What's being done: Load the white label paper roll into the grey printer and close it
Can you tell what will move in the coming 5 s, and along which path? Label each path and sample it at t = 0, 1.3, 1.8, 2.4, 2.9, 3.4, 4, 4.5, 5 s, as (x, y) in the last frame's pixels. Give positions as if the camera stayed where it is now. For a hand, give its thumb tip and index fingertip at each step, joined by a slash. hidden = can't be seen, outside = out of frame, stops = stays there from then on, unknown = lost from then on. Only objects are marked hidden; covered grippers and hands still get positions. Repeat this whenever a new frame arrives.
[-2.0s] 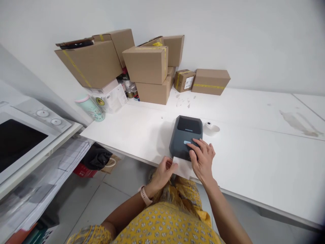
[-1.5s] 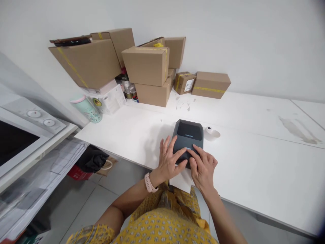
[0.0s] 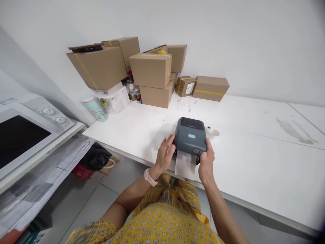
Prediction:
grey label printer with hinged lid: (190, 138) (190, 127) stops
large white label roll: hidden (185, 135) (222, 149) (212, 144) stops
small white paper roll: (209, 131) (209, 131) (209, 131) (209, 131) (208, 129) (255, 151) (187, 142) (185, 147) (183, 143)
left hand: (174, 144)/(176, 134) (176, 140)/(175, 139) (177, 137)/(179, 136) stops
right hand: (204, 152)/(208, 138) (187, 142)/(180, 129) (217, 156)/(218, 142) (227, 128)/(226, 126) (206, 129)/(205, 127) (230, 137)/(222, 126) (184, 143)/(180, 140) (181, 140)/(181, 142) (179, 146)/(180, 142)

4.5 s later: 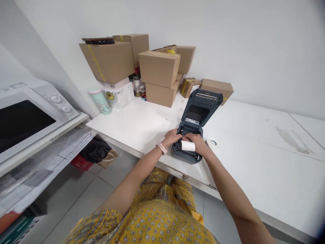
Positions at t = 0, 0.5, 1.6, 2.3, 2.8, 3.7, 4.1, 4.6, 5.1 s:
grey label printer with hinged lid: (193, 127) (193, 126) (194, 126) (194, 126) (193, 126) (194, 127) (191, 138) stops
left hand: (181, 135)/(181, 134) (180, 135)/(181, 133) (181, 136)/(181, 133) (182, 136)/(181, 131) (184, 136)/(181, 133) (185, 153)/(175, 136) (185, 160)/(170, 138) (184, 144)/(176, 135) (185, 144)/(180, 136)
right hand: (184, 138)/(183, 140) (181, 144)/(182, 140) (174, 154)/(182, 143) (172, 154)/(181, 143) (172, 155)/(180, 144) (229, 85)/(213, 87) (202, 145)/(198, 138) (197, 150)/(204, 144) (197, 151)/(206, 145)

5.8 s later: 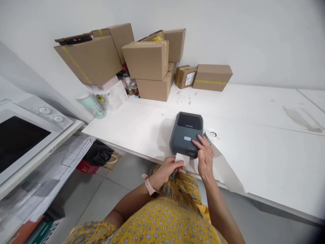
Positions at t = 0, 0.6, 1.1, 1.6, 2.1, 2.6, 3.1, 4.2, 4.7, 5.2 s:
grey label printer with hinged lid: (187, 135) (187, 135) (187, 135) (189, 131) (190, 120) stops
large white label roll: (212, 136) (212, 136) (212, 136) (212, 136) (212, 136) (212, 136) (212, 136) (212, 136) (214, 135) (188, 125)
small white paper roll: (186, 135) (186, 135) (186, 135) (186, 135) (186, 135) (186, 134) (188, 130) (228, 143) stops
left hand: (187, 161)/(184, 167) (186, 161)/(182, 169) (185, 161)/(181, 168) (169, 134)/(171, 130) (177, 130)/(176, 125) (179, 131)/(176, 125) (174, 129)/(172, 118) (175, 129)/(175, 122) stops
right hand: (200, 150)/(192, 141) (191, 146)/(187, 140) (191, 149)/(192, 138) (208, 122)/(220, 106) (209, 81)/(222, 74) (184, 131)/(184, 132) (189, 134)/(186, 131) (230, 141)/(237, 129) (213, 140)/(216, 125) (186, 129)/(184, 109)

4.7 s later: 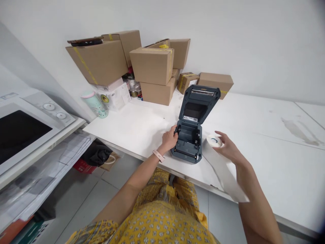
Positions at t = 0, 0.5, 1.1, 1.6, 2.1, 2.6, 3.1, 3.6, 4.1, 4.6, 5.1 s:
large white label roll: (214, 142) (190, 131) (187, 136) (185, 137) (188, 134) stops
left hand: (176, 134)/(177, 127) (175, 134)/(176, 126) (175, 134)/(175, 125) (175, 134)/(177, 128) (175, 134)/(177, 128) (176, 134)/(177, 128) (175, 134)/(177, 128) (176, 134)/(177, 128) (180, 140)/(176, 130) (179, 145)/(175, 134) (180, 146)/(174, 133)
right hand: (214, 147)/(217, 132) (188, 135)/(186, 115) (183, 140)/(176, 122) (182, 139)/(179, 122) (183, 150)/(177, 145) (177, 157)/(176, 145) (173, 158)/(175, 146) (175, 160)/(176, 148) (175, 161)/(176, 147) (177, 165)/(175, 154) (187, 160)/(185, 149)

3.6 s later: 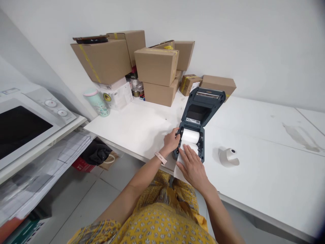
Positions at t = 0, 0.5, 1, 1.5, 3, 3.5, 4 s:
grey label printer with hinged lid: (194, 126) (194, 126) (194, 126) (194, 126) (195, 127) (194, 128) (192, 140)
left hand: (178, 135)/(179, 129) (182, 141)/(179, 131) (182, 146)/(178, 136) (183, 147)/(176, 134) (180, 145)/(177, 136) (185, 148)/(175, 138) (181, 156)/(170, 142)
right hand: (178, 161)/(179, 149) (178, 162)/(178, 149) (180, 167)/(178, 155) (190, 162)/(188, 151) (222, 136)/(219, 129) (222, 86)/(210, 94) (201, 156)/(198, 148)

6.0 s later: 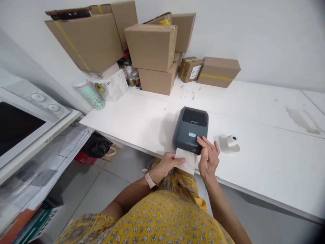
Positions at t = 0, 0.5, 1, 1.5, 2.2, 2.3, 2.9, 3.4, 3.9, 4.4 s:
grey label printer with hinged lid: (191, 131) (191, 131) (191, 131) (191, 130) (195, 124) (195, 120) (195, 115) stops
large white label roll: (191, 125) (191, 125) (191, 125) (191, 125) (191, 125) (191, 125) (191, 125) (189, 124) (234, 124) (214, 129)
left hand: (188, 159)/(187, 161) (187, 160)/(185, 163) (179, 143)/(172, 128) (180, 139)/(175, 128) (176, 117)/(176, 108) (179, 118)/(176, 111) (180, 127)/(179, 124) stops
right hand: (205, 149)/(197, 141) (201, 146)/(194, 138) (194, 138)/(190, 136) (210, 149)/(212, 137) (221, 118)/(229, 101) (225, 101)/(234, 86) (205, 106)/(204, 99) (187, 131)/(183, 116) (232, 131)/(226, 117) (220, 130)/(217, 120)

